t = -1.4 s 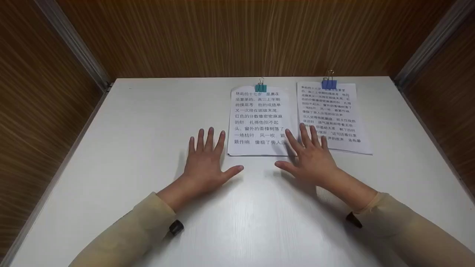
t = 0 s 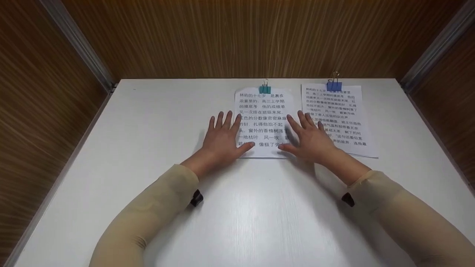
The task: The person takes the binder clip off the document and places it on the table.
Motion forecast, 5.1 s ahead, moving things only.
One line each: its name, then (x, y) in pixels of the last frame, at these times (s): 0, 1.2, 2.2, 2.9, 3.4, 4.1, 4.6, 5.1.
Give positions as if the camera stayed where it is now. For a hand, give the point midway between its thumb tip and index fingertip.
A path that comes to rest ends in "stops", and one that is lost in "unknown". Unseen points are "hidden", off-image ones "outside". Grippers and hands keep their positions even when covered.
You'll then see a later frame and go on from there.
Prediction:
large-print paper stack: (264, 122) (264, 122) (262, 130) (261, 141) (260, 150) (261, 162) (261, 166) (263, 166)
teal binder clip: (265, 89) (265, 89) (264, 95) (262, 104) (262, 112) (262, 120) stops

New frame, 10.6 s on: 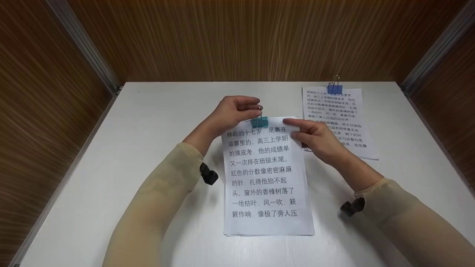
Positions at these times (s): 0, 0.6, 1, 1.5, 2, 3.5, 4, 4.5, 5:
teal binder clip: (260, 122) (259, 122) (258, 119) (254, 116) (234, 113) (165, 137) stops
left hand: (266, 106) (265, 107) (264, 104) (257, 100) (235, 98) (164, 125) (165, 126) (164, 126) (167, 121)

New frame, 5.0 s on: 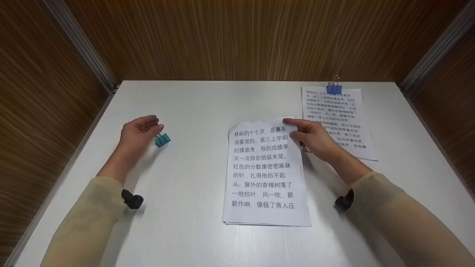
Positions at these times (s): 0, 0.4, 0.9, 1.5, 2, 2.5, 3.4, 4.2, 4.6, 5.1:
large-print paper stack: (264, 170) (264, 171) (265, 173) (265, 173) (264, 173) (259, 166) (232, 161) (210, 161) (207, 161) (203, 161)
left hand: (164, 120) (185, 120) (222, 143) (247, 175) (247, 183) (243, 176) (217, 173) (197, 173) unknown
right hand: (291, 126) (291, 126) (294, 137) (294, 172) (292, 182) (286, 176) (259, 169) (238, 166) unknown

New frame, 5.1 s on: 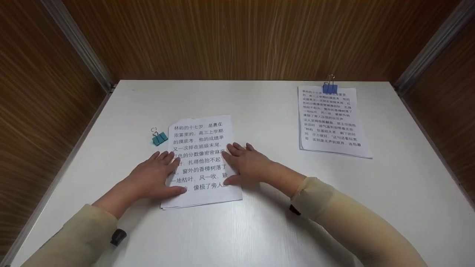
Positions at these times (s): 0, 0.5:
right hand: (228, 164) (255, 152)

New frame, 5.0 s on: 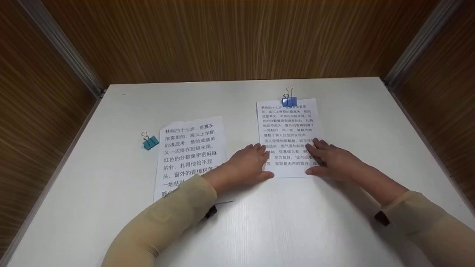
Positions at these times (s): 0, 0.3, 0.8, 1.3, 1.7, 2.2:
small-print paper stack: (289, 137) (282, 141) (274, 150) (268, 157) (267, 162) (267, 163)
blue binder clip: (289, 102) (282, 105) (273, 111) (267, 116) (265, 120) (265, 120)
left hand: (275, 161) (269, 167) (262, 177) (258, 186) (256, 191) (255, 169)

